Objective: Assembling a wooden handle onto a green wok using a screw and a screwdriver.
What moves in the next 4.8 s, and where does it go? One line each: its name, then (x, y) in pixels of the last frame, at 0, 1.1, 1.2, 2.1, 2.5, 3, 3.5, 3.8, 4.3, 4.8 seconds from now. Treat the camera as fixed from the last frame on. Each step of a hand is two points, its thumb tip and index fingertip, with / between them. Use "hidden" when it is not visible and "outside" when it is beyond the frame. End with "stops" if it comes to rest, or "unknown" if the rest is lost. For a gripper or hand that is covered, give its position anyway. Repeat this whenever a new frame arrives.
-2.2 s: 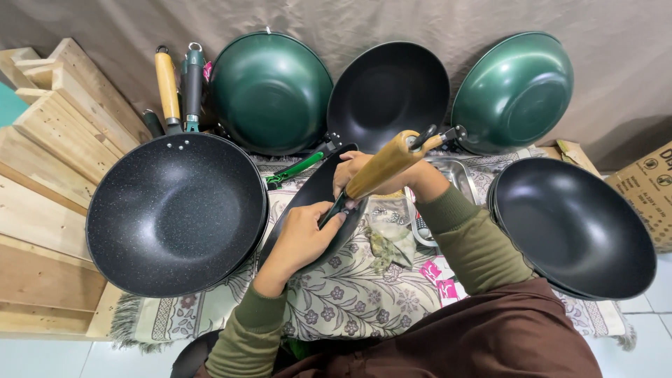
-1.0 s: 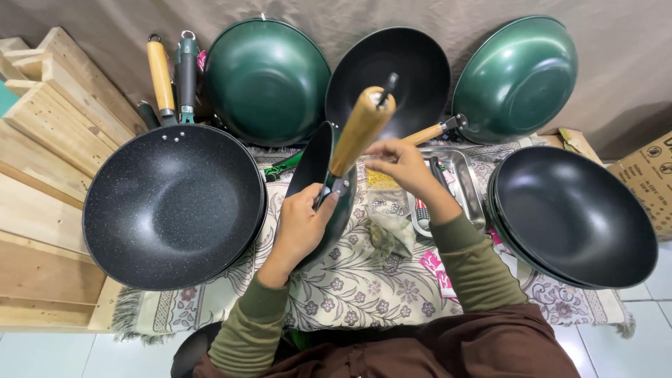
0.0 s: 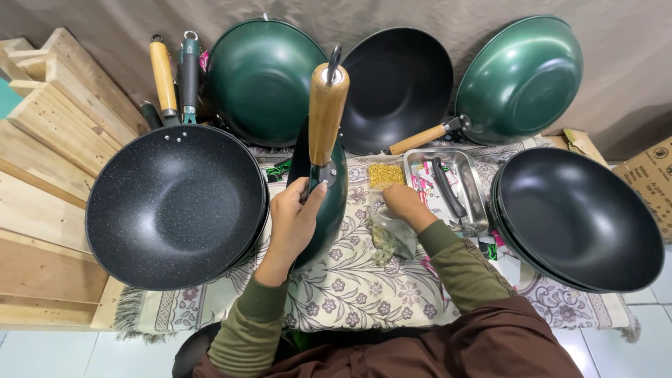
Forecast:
right hand: (388, 208)/(389, 204) (346, 187)/(350, 182) (340, 188)/(344, 183) (338, 188)/(336, 182) (339, 187)/(337, 183) (335, 184)/(338, 176) (337, 191)/(339, 186) (338, 191)/(338, 184) (336, 189)/(336, 180) (334, 183)/(335, 182)

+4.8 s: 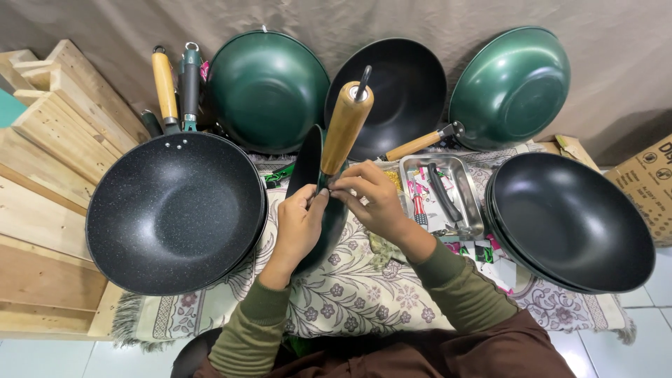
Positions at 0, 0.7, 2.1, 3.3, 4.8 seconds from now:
left hand: (320, 191)/(330, 204) (315, 194)/(327, 199) (317, 194)/(324, 173) stops

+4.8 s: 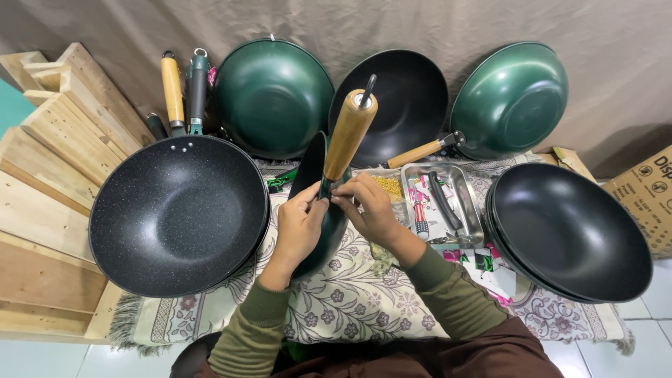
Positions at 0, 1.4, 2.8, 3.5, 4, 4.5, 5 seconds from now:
green wok with black interior and wooden handle: (319, 204) (320, 203) (301, 210) (306, 207) (317, 224) (358, 252) (361, 272)
left hand: (323, 201)/(331, 181) (323, 201)/(331, 181) (295, 187)/(294, 169) (302, 189)/(301, 172) (363, 212)/(356, 192) (406, 210)/(391, 186) (323, 208)/(315, 205)
right hand: (334, 195)/(334, 191) (334, 194)/(332, 191) (344, 206)/(347, 206) (348, 201)/(349, 177) (338, 289)/(365, 202) (426, 231)/(407, 194) (399, 219)/(383, 197)

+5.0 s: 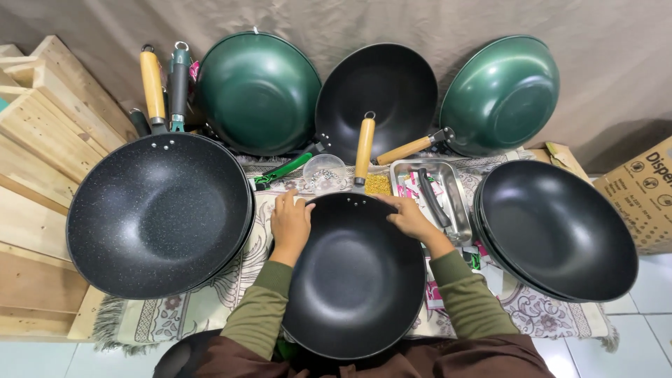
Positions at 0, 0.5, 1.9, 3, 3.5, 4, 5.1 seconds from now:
screwdriver with flag-patterned handle: (405, 192) (405, 192) (419, 191) (402, 187) (347, 229) (339, 239) (336, 251)
left hand: (312, 207)/(304, 204) (307, 208)/(300, 211) (309, 211)/(308, 198) (329, 222)/(330, 216) (335, 218)/(341, 220) (341, 225)/(344, 230) (334, 221)/(339, 233)
right hand: (389, 218)/(373, 195) (382, 213)/(368, 193) (400, 198)/(407, 205) (399, 185)/(399, 179) (341, 227)/(336, 229) (334, 229)/(331, 239) (335, 231)/(333, 243)

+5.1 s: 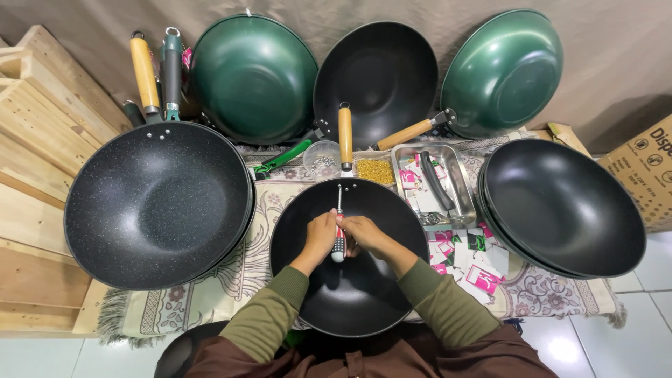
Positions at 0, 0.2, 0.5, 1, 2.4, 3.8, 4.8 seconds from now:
left hand: (334, 208)/(340, 220) (334, 208)/(340, 221) (335, 209)/(341, 221) (334, 209)/(340, 221) (336, 210)/(344, 221) (364, 242)/(356, 228) (359, 240)/(350, 220)
right hand: (336, 218)/(335, 231) (338, 218)/(335, 231) (339, 217)/(336, 230) (337, 217)/(336, 232) (338, 217)/(339, 232) (338, 221)/(351, 232) (340, 221)/(352, 230)

